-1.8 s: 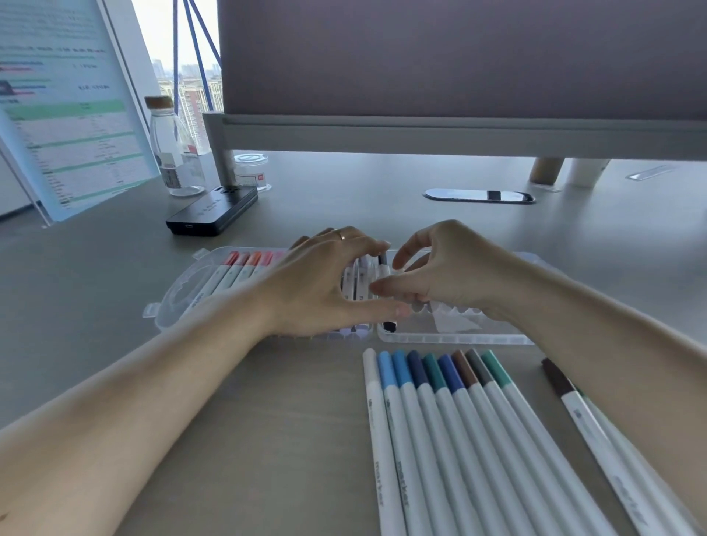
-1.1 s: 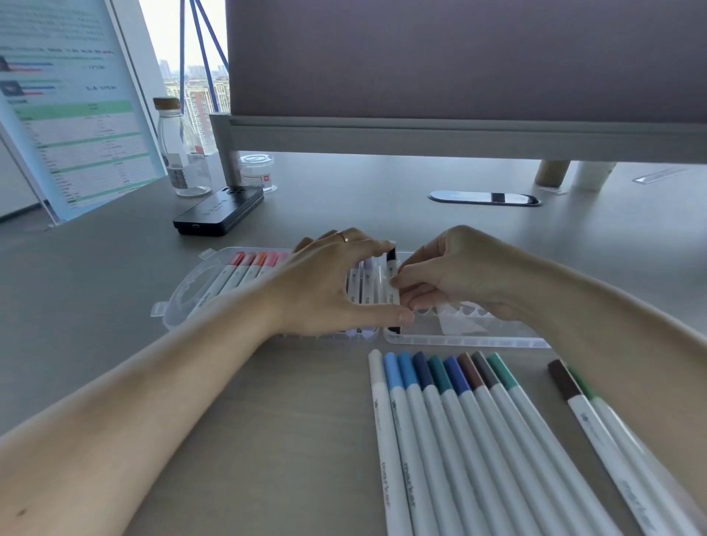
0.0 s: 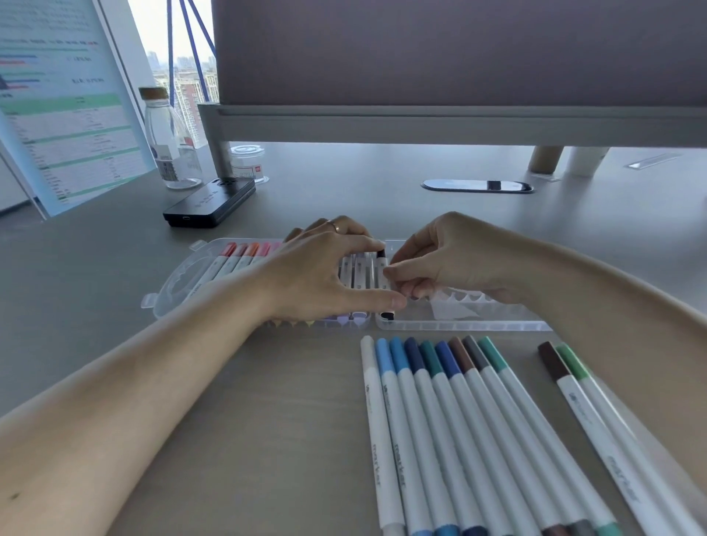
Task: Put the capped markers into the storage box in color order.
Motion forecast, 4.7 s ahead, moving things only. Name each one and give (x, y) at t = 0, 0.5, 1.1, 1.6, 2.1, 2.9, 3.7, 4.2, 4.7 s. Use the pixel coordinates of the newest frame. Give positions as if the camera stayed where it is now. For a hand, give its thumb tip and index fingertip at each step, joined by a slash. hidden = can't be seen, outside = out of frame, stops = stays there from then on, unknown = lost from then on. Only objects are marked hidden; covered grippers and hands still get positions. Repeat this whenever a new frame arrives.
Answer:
dark brown-capped marker: (599, 435) (599, 435) (591, 441) (486, 307) (407, 262) (399, 281) stops
left hand: (405, 301)/(385, 246) (404, 298)/(387, 247) (406, 299)/(387, 248) (406, 299)/(386, 246) (388, 279)/(386, 245) (421, 291)/(400, 243) (418, 294)/(397, 248) stops
right hand: (380, 279)/(390, 286) (486, 316)/(532, 333) (527, 379)/(606, 395) (468, 245)/(481, 285) (408, 226)/(411, 248) (390, 266)/(413, 287) (390, 273)/(416, 292) (401, 263)/(435, 285) (453, 367)/(489, 357)

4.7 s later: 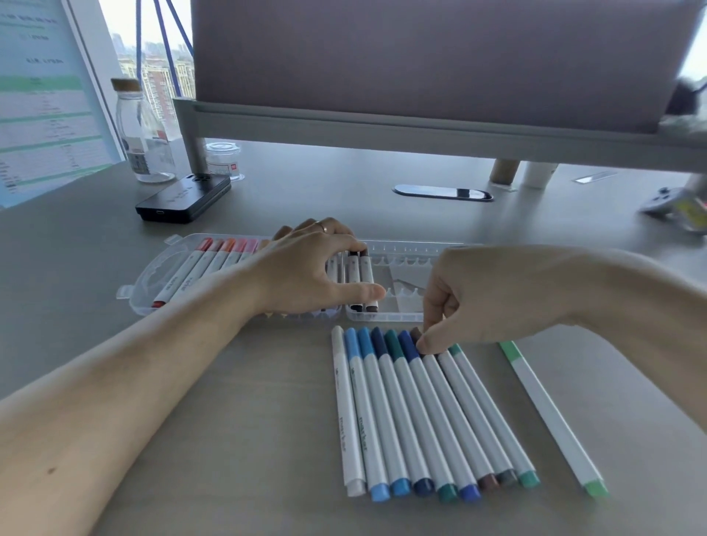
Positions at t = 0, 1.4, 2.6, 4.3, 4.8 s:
brown-capped marker: (451, 408) (392, 250) (381, 277) stops
gray-capped marker: (467, 406) (467, 406) (467, 406) (467, 406) (451, 359)
left hand: (384, 286)/(368, 247) (381, 280)/(366, 246) (391, 294)/(374, 231) (400, 293)/(379, 245) (400, 292)/(381, 245)
right hand: (412, 351)/(444, 343) (393, 215)/(389, 224) (375, 270)/(386, 282) unknown

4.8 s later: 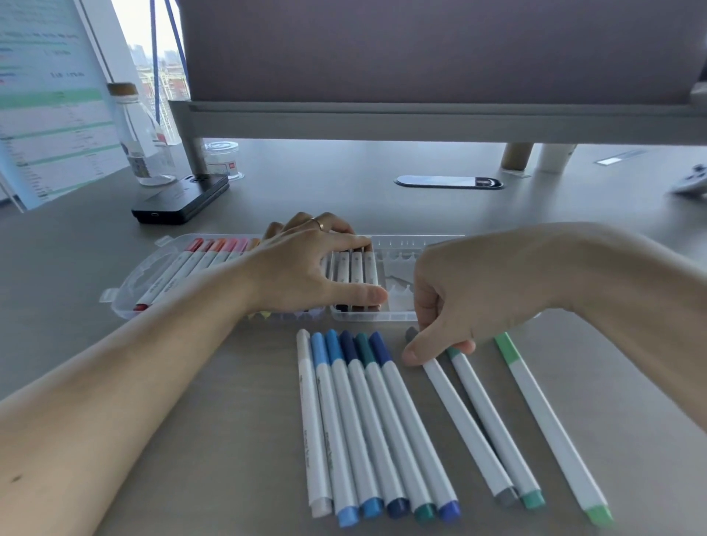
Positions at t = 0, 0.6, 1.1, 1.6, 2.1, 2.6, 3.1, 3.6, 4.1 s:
gray-capped marker: (446, 363) (424, 313) (414, 263) (407, 251) (386, 266) stops
left hand: (385, 289)/(373, 240) (385, 289)/(370, 239) (384, 288)/(370, 239) (382, 234)/(379, 214) (405, 291)/(394, 220) (402, 286)/(385, 241) (405, 292)/(385, 244) (404, 293)/(384, 245) (370, 283)/(382, 243)

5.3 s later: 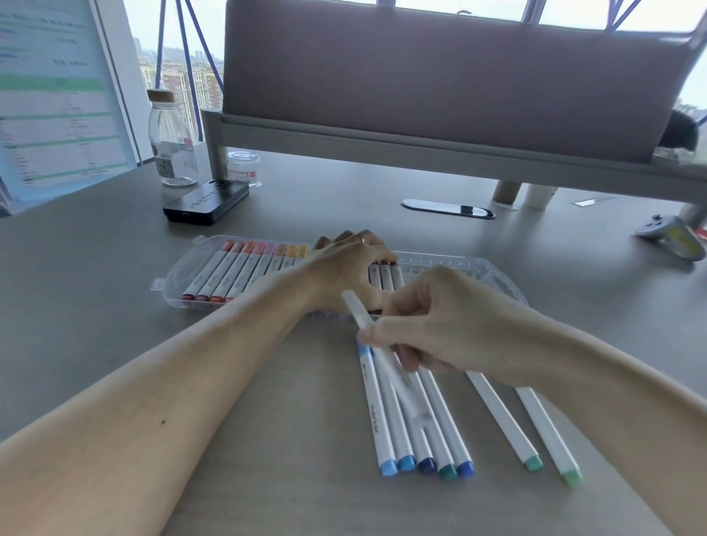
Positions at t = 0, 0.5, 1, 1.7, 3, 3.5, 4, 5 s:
pale gray-capped marker: hidden (413, 272) (403, 283) (404, 284) (403, 281) (405, 284) (404, 280) (402, 288)
navy-capped marker: (414, 425) (414, 425) (414, 425) (414, 425) (414, 425) (410, 397) (422, 367) (406, 277)
left hand: (399, 295)/(397, 260) (408, 298)/(390, 260) (419, 296)/(401, 250) (417, 297)/(399, 257) (408, 296)/(399, 259) (410, 296)/(398, 259) (404, 300)/(399, 264) (389, 254)/(391, 239)

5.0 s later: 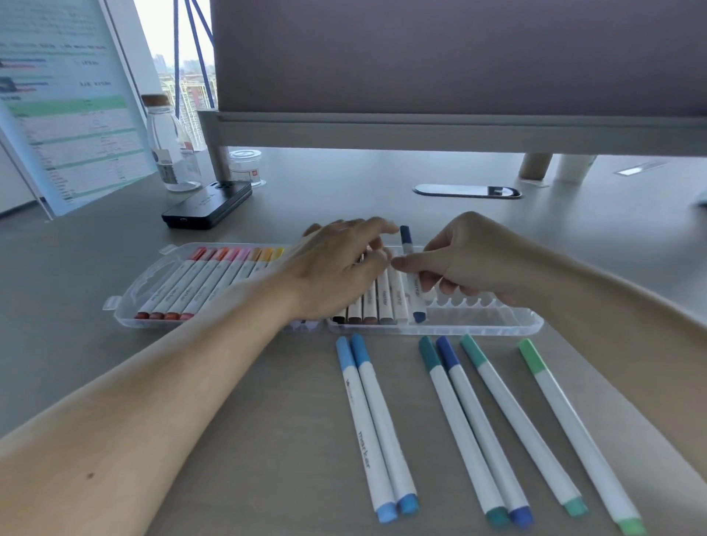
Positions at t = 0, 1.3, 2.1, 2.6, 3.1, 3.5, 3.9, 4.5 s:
navy-capped marker: (412, 274) (411, 289) stops
royal blue-capped marker: (481, 428) (481, 428) (481, 428) (487, 420) (494, 412) (452, 261) (434, 274) (426, 288)
left hand: (391, 248)/(397, 231) (430, 313)/(410, 250) (429, 312)/(411, 251) (429, 311)/(411, 249) (432, 312)/(415, 251) (432, 314)/(412, 250) (423, 276)/(410, 229) (447, 309)/(425, 245)
right hand: (388, 256)/(420, 288) (402, 280)/(419, 292) (417, 278)/(443, 299) unknown

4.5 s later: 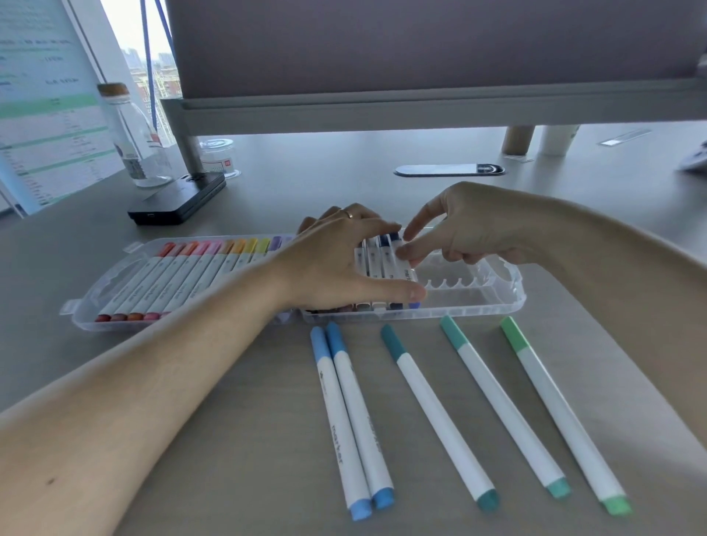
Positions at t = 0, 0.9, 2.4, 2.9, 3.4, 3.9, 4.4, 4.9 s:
royal blue-capped marker: (404, 270) (403, 269) (395, 248) (395, 256) (394, 256) (388, 248) (387, 267) (385, 272)
sky blue-capped marker: (357, 413) (357, 413) (357, 413) (360, 411) (376, 413) (419, 322) (410, 217) (409, 249)
left hand: (424, 290)/(402, 226) (419, 293)/(401, 230) (394, 285)/(397, 238) (390, 282)/(399, 235) (391, 283)/(398, 235) (400, 297)/(393, 255) (412, 296)/(394, 233) (420, 249)/(389, 196)
right hand: (394, 254)/(401, 243) (398, 267)/(399, 251) (330, 344)/(382, 354) (317, 368)/(371, 371) (335, 386)/(378, 376) (364, 286)/(394, 309) (392, 205)/(391, 218) (372, 221)/(409, 251)

